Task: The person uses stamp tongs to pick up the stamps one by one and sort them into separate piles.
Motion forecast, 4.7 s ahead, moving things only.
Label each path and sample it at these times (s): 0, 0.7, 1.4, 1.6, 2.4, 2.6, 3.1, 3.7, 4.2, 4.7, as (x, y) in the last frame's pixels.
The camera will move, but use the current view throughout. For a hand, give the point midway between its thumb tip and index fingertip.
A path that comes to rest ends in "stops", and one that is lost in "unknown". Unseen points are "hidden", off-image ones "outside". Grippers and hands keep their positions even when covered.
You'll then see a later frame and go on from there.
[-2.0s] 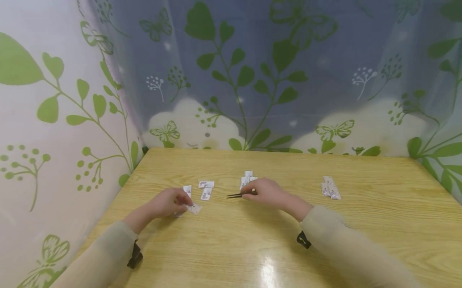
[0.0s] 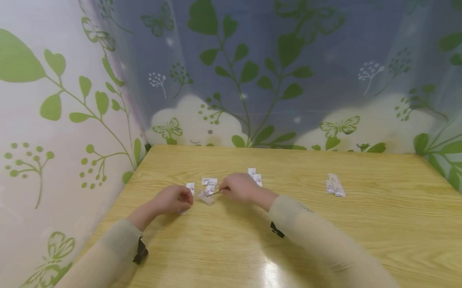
black stamp tongs: (216, 193) (261, 203) (266, 209) (266, 208) (272, 211) (269, 209) (265, 207) (269, 212) (266, 208) (266, 215)
pale pink stamp: (206, 198) (249, 208) (256, 217) (256, 216) (256, 217) (256, 218) (254, 218) stops
left hand: (193, 202) (230, 199) (249, 208) (249, 209) (248, 214) (249, 216) (250, 211) stops
right hand: (222, 190) (265, 199) (269, 205) (270, 206) (274, 207) (272, 205) (270, 202) (272, 208) (269, 205) (269, 212)

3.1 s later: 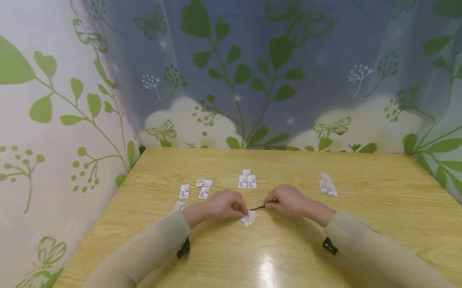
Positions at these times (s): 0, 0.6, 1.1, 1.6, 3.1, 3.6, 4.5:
black stamp tongs: (260, 207) (263, 213) (261, 209) (261, 216) (319, 197) (342, 194) (339, 199)
pale pink stamp: (248, 218) (249, 217) (249, 216) (249, 215) (304, 193) (327, 190) (327, 195)
left hand: (244, 212) (244, 212) (244, 212) (245, 213) (202, 193) stops
right hand: (264, 203) (266, 208) (263, 205) (264, 213) (320, 195) (344, 192) (339, 196)

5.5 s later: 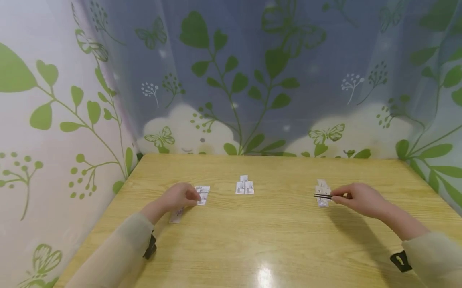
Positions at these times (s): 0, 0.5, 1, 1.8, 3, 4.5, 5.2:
black stamp tongs: (326, 196) (275, 190) (236, 193) (215, 197) (215, 198) (213, 196) (235, 200)
white stamp with purple print: (202, 198) (202, 198) (202, 198) (202, 198) (202, 198) (202, 198) (222, 199)
right hand: (325, 195) (278, 188) (240, 192) (220, 195) (219, 196) (217, 195) (239, 197)

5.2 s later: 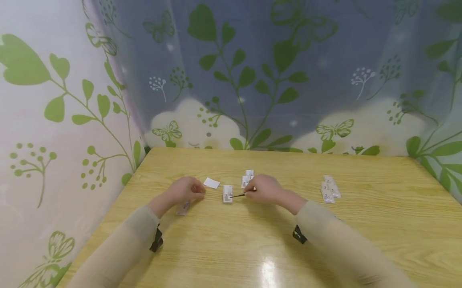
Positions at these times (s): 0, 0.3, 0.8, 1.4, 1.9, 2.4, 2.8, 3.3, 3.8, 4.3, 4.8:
black stamp tongs: (240, 195) (260, 202) (278, 220) (276, 218) (277, 211) (277, 208) (272, 190) (265, 184) (263, 182) (265, 181) (257, 176)
white stamp with purple print: (227, 194) (246, 200) (264, 218) (264, 218) (264, 218) (264, 215) (258, 197) (251, 191) stops
left hand: (206, 192) (218, 197) (253, 215) (259, 219) (259, 219) (251, 211) (217, 181) (205, 178) (207, 181) stops
right hand: (245, 192) (264, 199) (281, 216) (279, 214) (281, 207) (280, 203) (276, 188) (268, 181) (266, 180) (268, 179) (261, 175)

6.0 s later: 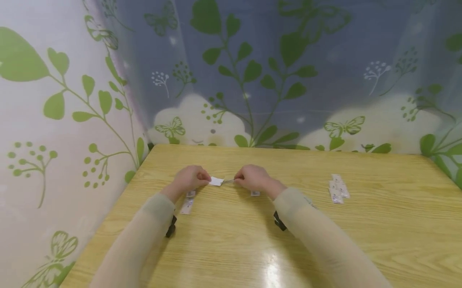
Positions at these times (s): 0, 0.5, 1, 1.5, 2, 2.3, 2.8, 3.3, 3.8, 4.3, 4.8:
black stamp tongs: (230, 182) (229, 182) (230, 181) (249, 184) (272, 201) (276, 206) (278, 210) (288, 208) (288, 223) (286, 215) (280, 210)
white stamp with purple print: (216, 182) (216, 182) (216, 181) (233, 185) (256, 203) (261, 209) (265, 216) (268, 221) (267, 221) (267, 219) (264, 216)
left hand: (210, 180) (210, 180) (210, 180) (224, 184) (244, 198) (252, 206) (255, 216) (256, 219) stops
right hand: (234, 180) (232, 179) (234, 178) (254, 182) (277, 198) (279, 202) (282, 207) (291, 205) (292, 218) (289, 212) (284, 207)

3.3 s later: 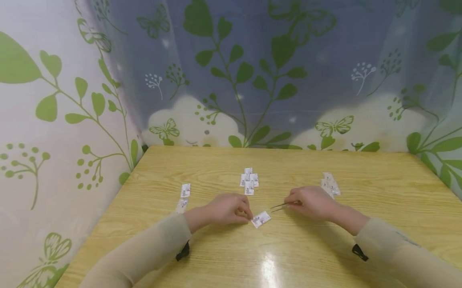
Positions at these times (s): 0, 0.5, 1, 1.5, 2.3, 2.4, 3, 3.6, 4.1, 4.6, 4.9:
black stamp tongs: (281, 206) (280, 221) (278, 213) (273, 208) (271, 210) (270, 210) (272, 210) (271, 210) (277, 194) (273, 184) (268, 187)
white stamp with purple print: (261, 219) (260, 219) (260, 217) (257, 214) (257, 213) (257, 213) (259, 213) (259, 212) (265, 196) (261, 186) (257, 190)
left hand: (249, 217) (250, 216) (249, 217) (250, 218) (250, 213) (250, 213) (250, 213) (248, 213) (231, 207) (196, 198) (181, 198)
right hand: (284, 203) (284, 216) (282, 210) (277, 205) (275, 208) (274, 208) (274, 207) (275, 206) (281, 192) (277, 182) (271, 185)

